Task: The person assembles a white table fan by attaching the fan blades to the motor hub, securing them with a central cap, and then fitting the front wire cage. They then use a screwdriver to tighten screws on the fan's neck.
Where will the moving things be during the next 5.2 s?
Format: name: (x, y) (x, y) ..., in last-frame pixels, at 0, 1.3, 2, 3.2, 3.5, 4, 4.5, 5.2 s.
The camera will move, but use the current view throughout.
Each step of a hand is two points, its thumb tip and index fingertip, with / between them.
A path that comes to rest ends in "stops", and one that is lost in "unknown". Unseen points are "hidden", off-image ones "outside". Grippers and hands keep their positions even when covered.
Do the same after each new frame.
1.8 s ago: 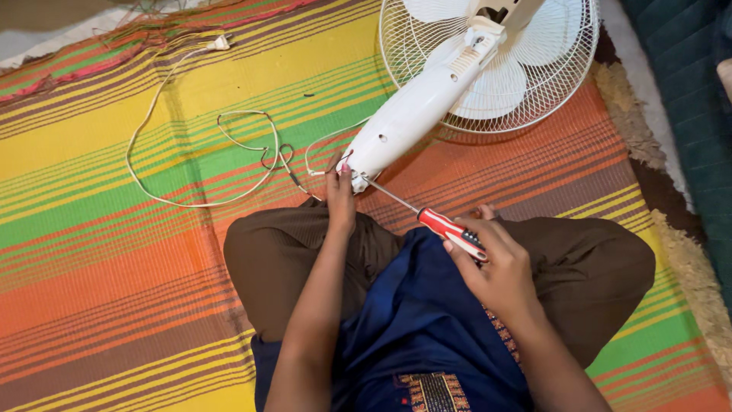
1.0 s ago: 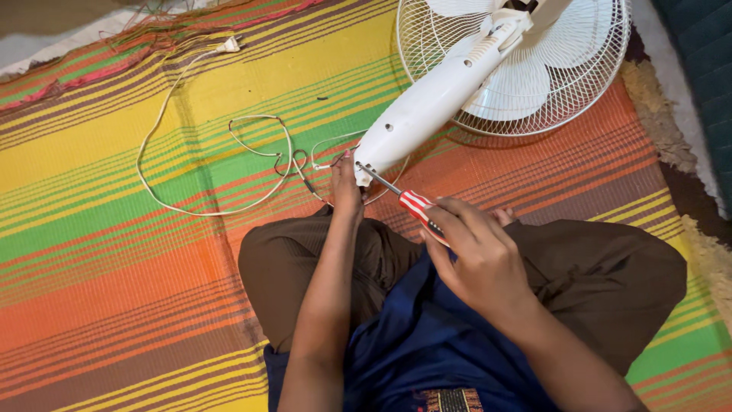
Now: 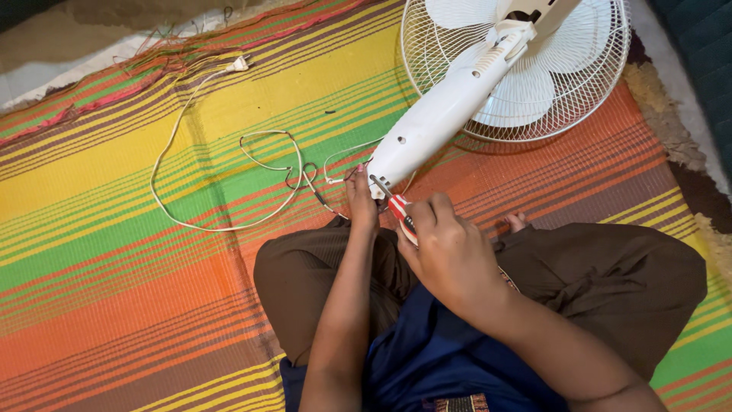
white table fan: (492, 63) (494, 76) (493, 79) (491, 79) (488, 73) (485, 73) (485, 71) (489, 61)
stars-and-stripes screwdriver: (398, 206) (422, 239) (417, 241) (437, 251) (446, 248) (453, 250) (460, 242) (457, 192)
left hand: (359, 167)/(366, 168) (360, 172)/(363, 171) (361, 176)/(363, 176) (358, 169)/(376, 174) (359, 169)/(381, 184) (359, 168)/(380, 186) (358, 169)/(380, 190) (356, 174)/(367, 181)
right hand: (399, 234)/(418, 219) (453, 244)/(426, 259) (422, 264)/(438, 246) (449, 284)/(449, 262) (460, 279)/(467, 249) (464, 277)/(472, 250) (472, 270)/(481, 244) (470, 223)/(477, 196)

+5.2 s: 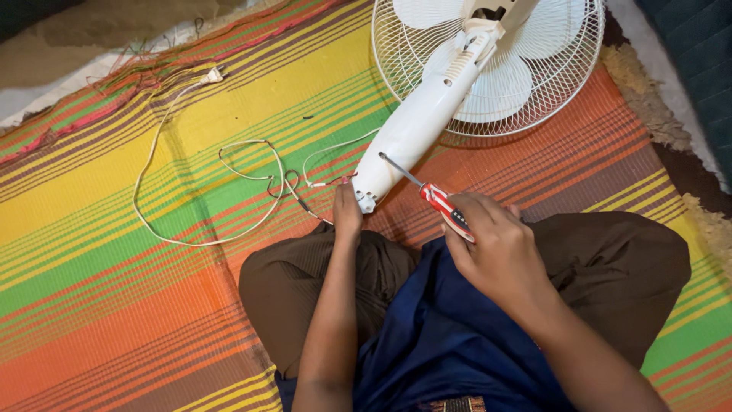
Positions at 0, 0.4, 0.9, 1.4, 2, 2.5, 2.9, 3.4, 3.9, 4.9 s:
white table fan: (465, 63) (466, 64) (463, 67) (469, 67) (468, 73) (464, 74) (464, 75) (460, 75) (480, 69) (465, 74)
stars-and-stripes screwdriver: (435, 197) (423, 188) (408, 189) (419, 204) (422, 216) (417, 221) (414, 222) (463, 233) (594, 142) (498, 189)
left hand: (345, 182)/(356, 188) (367, 189)/(348, 189) (398, 196)/(378, 155) (397, 194)/(372, 155) (396, 197)/(366, 153) (394, 195)/(366, 155) (397, 190)/(372, 158) (395, 191)/(377, 155) (419, 184)/(389, 133) (412, 193)/(390, 152)
right hand: (449, 226)/(454, 199) (439, 217)/(436, 188) (416, 214)/(433, 205) (425, 231)/(441, 215) (433, 231)/(436, 230) (445, 231)/(432, 237) (440, 232)/(421, 240) (479, 259)/(484, 234) (601, 150)/(622, 131) (503, 206)/(517, 191)

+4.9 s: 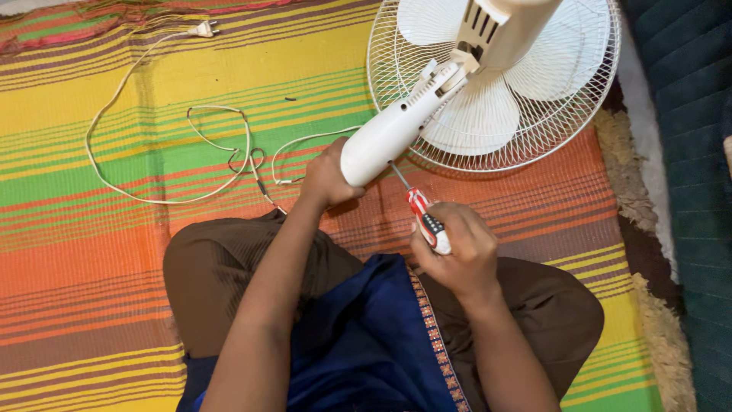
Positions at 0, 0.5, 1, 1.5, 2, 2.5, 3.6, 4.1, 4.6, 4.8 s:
stars-and-stripes screwdriver: (419, 204) (400, 197) (410, 200) (410, 197) (419, 204) (421, 206) (417, 200) stops
right hand: (420, 222)/(433, 210) (389, 209)/(410, 200) (401, 223)/(429, 206) (417, 231)/(425, 206) (416, 222)/(445, 236) (431, 253)/(428, 220) (421, 215)/(439, 229) (415, 248)/(418, 215) (410, 231)/(421, 207) (406, 231)/(424, 207)

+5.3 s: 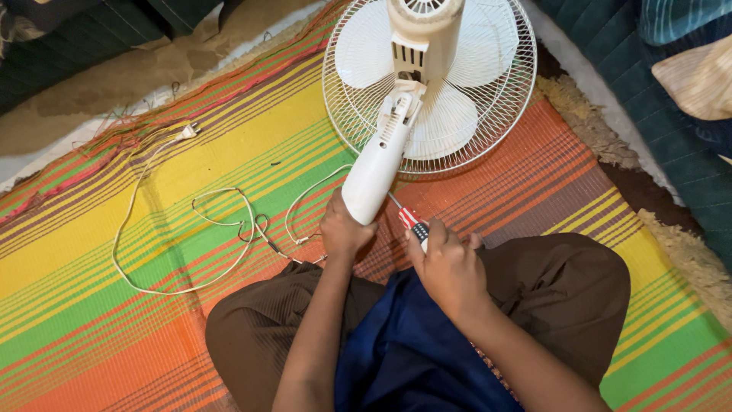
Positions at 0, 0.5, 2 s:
stars-and-stripes screwdriver: (409, 221) (440, 196) (425, 175)
right hand: (408, 236)/(430, 229) (450, 213)/(465, 190) (423, 194)/(435, 171)

